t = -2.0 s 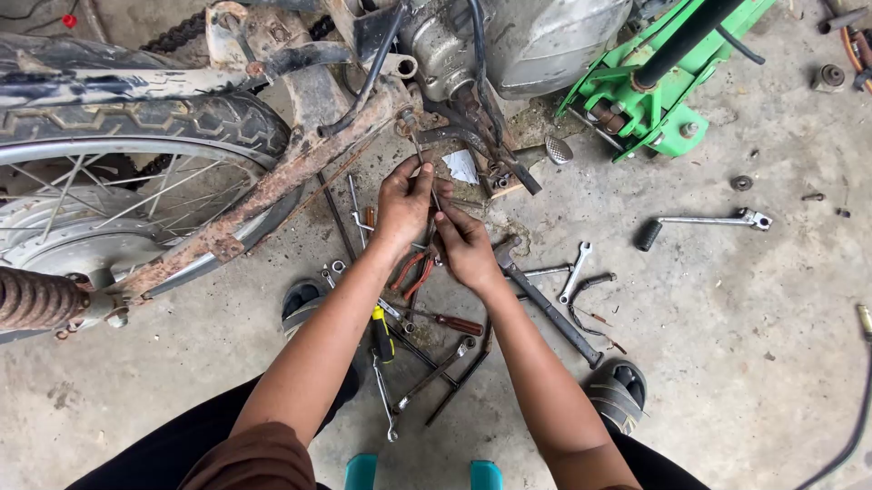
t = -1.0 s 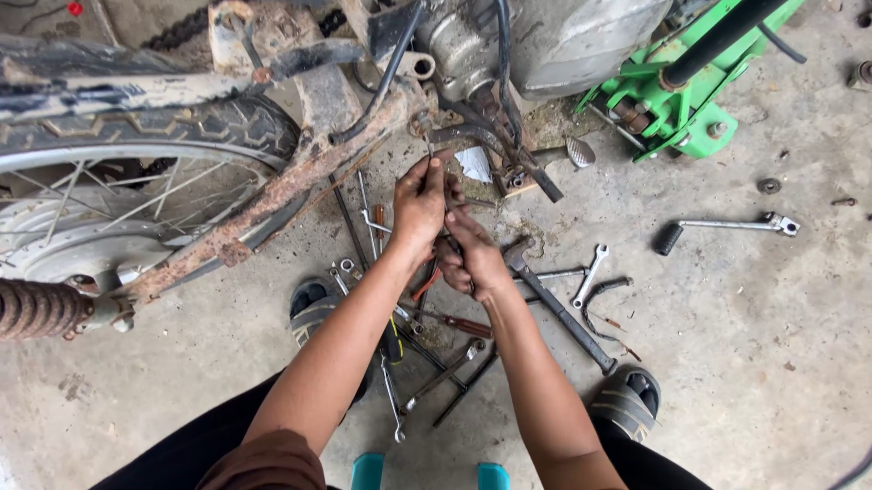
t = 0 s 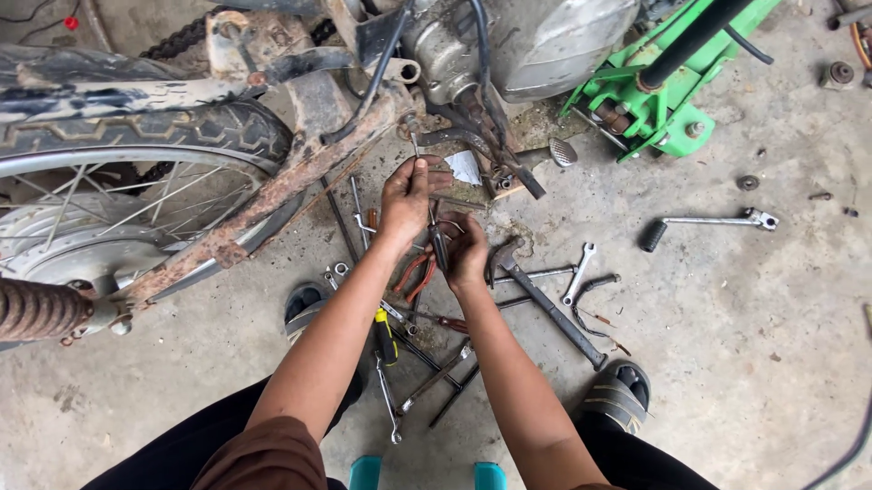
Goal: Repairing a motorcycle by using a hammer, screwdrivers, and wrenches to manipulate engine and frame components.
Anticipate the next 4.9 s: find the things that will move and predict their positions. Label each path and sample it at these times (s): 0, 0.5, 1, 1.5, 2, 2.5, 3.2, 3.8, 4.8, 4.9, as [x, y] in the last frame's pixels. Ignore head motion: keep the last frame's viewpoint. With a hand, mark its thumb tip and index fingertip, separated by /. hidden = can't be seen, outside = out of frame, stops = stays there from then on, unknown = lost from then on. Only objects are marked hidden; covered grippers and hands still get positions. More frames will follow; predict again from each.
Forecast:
dark-handled screwdriver: [431, 208] [434, 204] [440, 206] [441, 202] [422, 165] [436, 233] [461, 210] [465, 218] [380, 203] [366, 194]
claw hammer: [546, 304] [551, 300] [539, 322] [561, 335] [538, 288] [542, 323] [546, 314] stops
left hand: [418, 163]/[437, 159] [419, 159]/[436, 162] [430, 157]/[446, 163] [435, 156]/[447, 167] [388, 118]/[409, 123] [424, 170]/[440, 182] [406, 153]/[396, 138] [423, 147]/[415, 126] [377, 205]/[374, 207] [364, 214]/[345, 196]
right hand: [472, 214]/[445, 217] [521, 293]/[531, 276] [494, 326]/[497, 321] [509, 344]/[510, 340] [491, 271]/[490, 266] [500, 323]/[500, 317] [459, 238]/[454, 236] [464, 247]/[460, 242] [379, 218]/[358, 214] [360, 199]/[346, 191]

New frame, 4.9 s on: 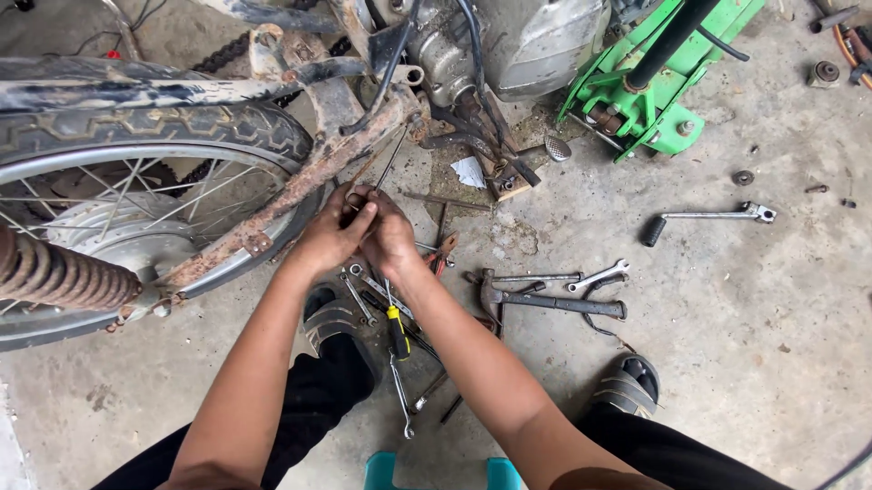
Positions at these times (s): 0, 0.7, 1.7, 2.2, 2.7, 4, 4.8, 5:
dark-handled screwdriver: [375, 188] [384, 186] [449, 279] stops
claw hammer: [549, 302] [549, 302] [546, 299] [569, 290] [470, 213] [468, 192] [471, 197] [484, 200]
left hand: [373, 204]/[355, 191] [383, 213]/[369, 209] [421, 212]/[411, 202] [418, 165]/[415, 155] [406, 160]/[403, 135] [393, 182]/[379, 164] [422, 163]/[415, 151] [424, 157]/[417, 143]
right hand: [369, 192]/[357, 185] [388, 170]/[375, 176] [524, 312]/[518, 278] [530, 285]/[539, 279] [475, 176]/[463, 187] [466, 167]/[453, 176] [462, 157]/[450, 174] [490, 170]/[472, 187]

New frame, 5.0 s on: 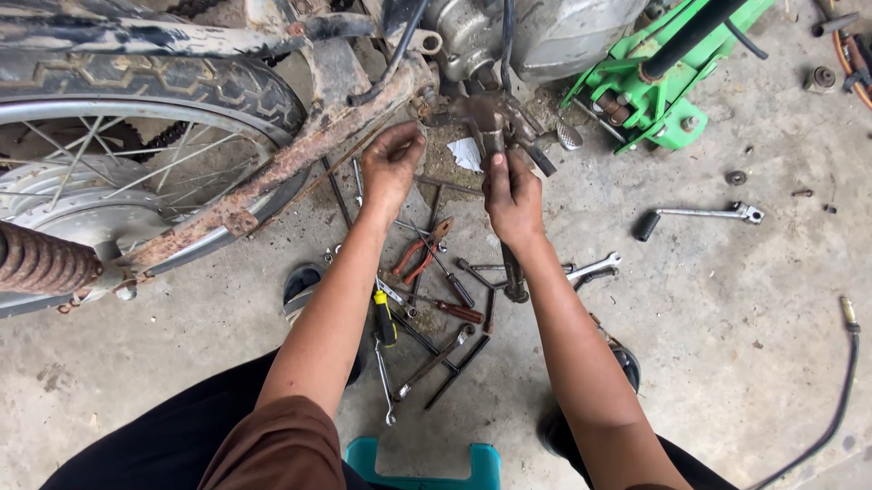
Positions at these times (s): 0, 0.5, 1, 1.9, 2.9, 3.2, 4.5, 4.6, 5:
claw hammer: [500, 193] [532, 268] [534, 269] [535, 272] [445, 225] [411, 211] [424, 217] [419, 219] [400, 228]
left hand: [428, 139]/[420, 123] [432, 137]/[421, 118] [427, 141]/[418, 118] [415, 103]/[427, 117] [399, 156]/[399, 159] [402, 192]/[397, 187] [396, 177]/[396, 169] [399, 177]/[399, 169] [387, 167]/[387, 161]
right hand: [502, 159]/[481, 176] [499, 246]/[508, 240] [513, 268]/[520, 252] [513, 268]/[522, 256] [459, 199]/[446, 203] [424, 187]/[408, 192] [436, 182]/[419, 195] [436, 182]/[419, 192] [409, 187]/[397, 200]

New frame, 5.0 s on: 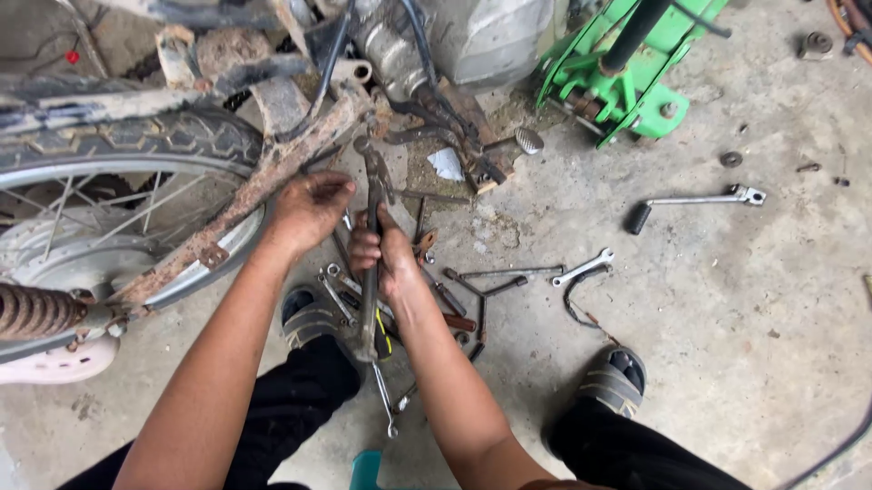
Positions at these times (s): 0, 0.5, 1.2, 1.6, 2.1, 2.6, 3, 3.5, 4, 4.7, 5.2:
dark-handled screwdriver: [433, 279] [433, 279] [433, 279] [433, 279] [433, 279] [433, 279] [433, 279] [433, 279] hidden hidden [375, 191]
claw hammer: [372, 245] [376, 240] [390, 242] [385, 243] [366, 261] [380, 250] [377, 246] [393, 245] [426, 238] [530, 247] [530, 247]
left hand: [351, 188]/[351, 182] [343, 187]/[346, 178] [310, 181]/[305, 180] [309, 177]/[299, 181] [298, 172]/[293, 178] [295, 169]/[289, 174] [294, 169]/[289, 175] [292, 168]/[288, 173] [291, 159]/[286, 172] [294, 148]/[281, 175] [288, 155]/[284, 171]
right hand: [378, 204]/[365, 219] [380, 205]/[371, 211] [421, 211]/[403, 218] [402, 207]/[382, 222] [389, 223]/[370, 240] [407, 208]/[391, 220] [393, 210]/[373, 223] [411, 195]/[388, 221] [419, 216]/[414, 238] [425, 299]/[428, 283] [383, 215]/[371, 212]

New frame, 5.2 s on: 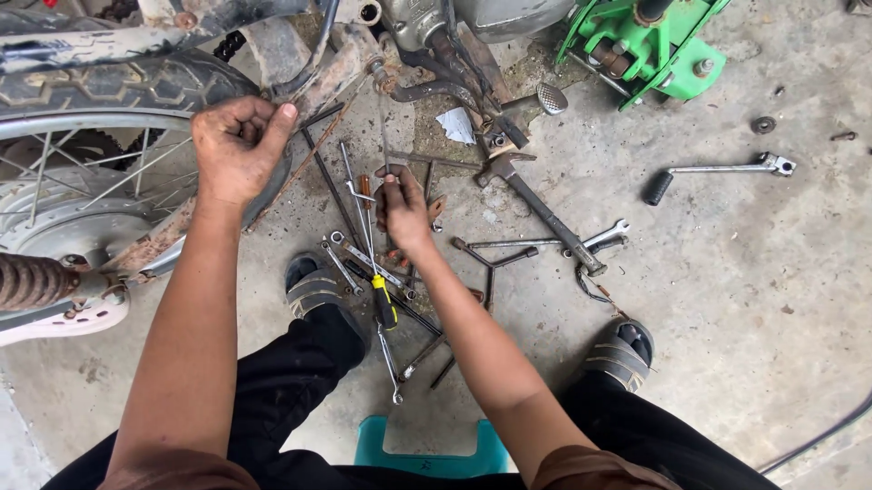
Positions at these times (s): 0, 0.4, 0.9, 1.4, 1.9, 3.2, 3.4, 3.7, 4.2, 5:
dark-handled screwdriver: [384, 152] [371, 163] [347, 135] [355, 107] [354, 131] [343, 148] [345, 151] [348, 150] [344, 150] [369, 132]
left hand: [291, 110]/[287, 128] [361, 192]/[340, 172] [340, 174]/[329, 169] [308, 134]/[316, 169] [326, 164]/[306, 155] [318, 195]/[305, 177] [328, 189]/[322, 174] [330, 190]/[326, 171] [324, 186]/[322, 170] [350, 160]/[365, 158]
right hand: [392, 179]/[379, 175] [372, 175]/[361, 174] [372, 120]/[365, 110] [404, 103]/[420, 77] [399, 79]/[398, 73] [369, 108]/[367, 97] [361, 105]/[367, 95] [358, 101]/[364, 98] [359, 101]/[367, 96] [377, 94]/[384, 90]

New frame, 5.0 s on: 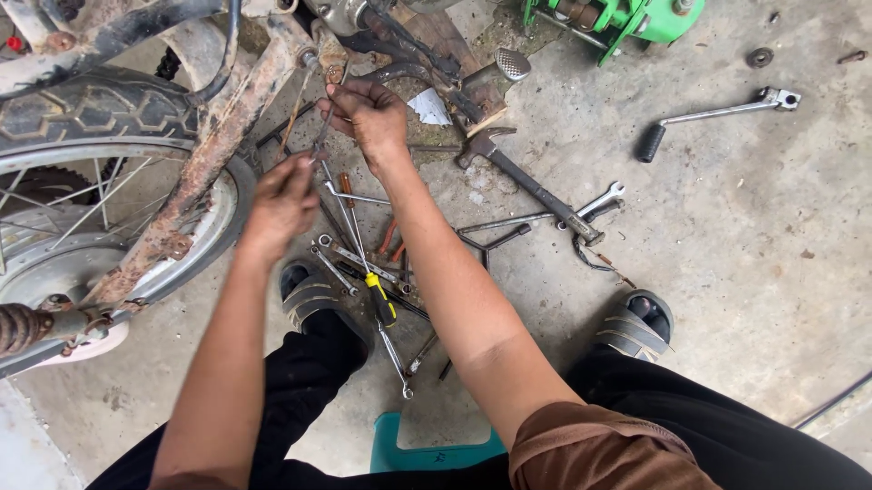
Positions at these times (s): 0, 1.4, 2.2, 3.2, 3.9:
dark-handled screwdriver: [322, 132] [332, 145] [342, 148] [335, 149] [307, 151]
left hand: [309, 163]/[326, 159] [332, 185]/[324, 171] [351, 173]/[348, 157] [343, 176]/[338, 166] [290, 159]/[293, 181]
right hand: [330, 90]/[338, 85] [338, 111]/[326, 103] [341, 113]/[330, 109] [326, 97]/[325, 111] [336, 96]/[315, 105]

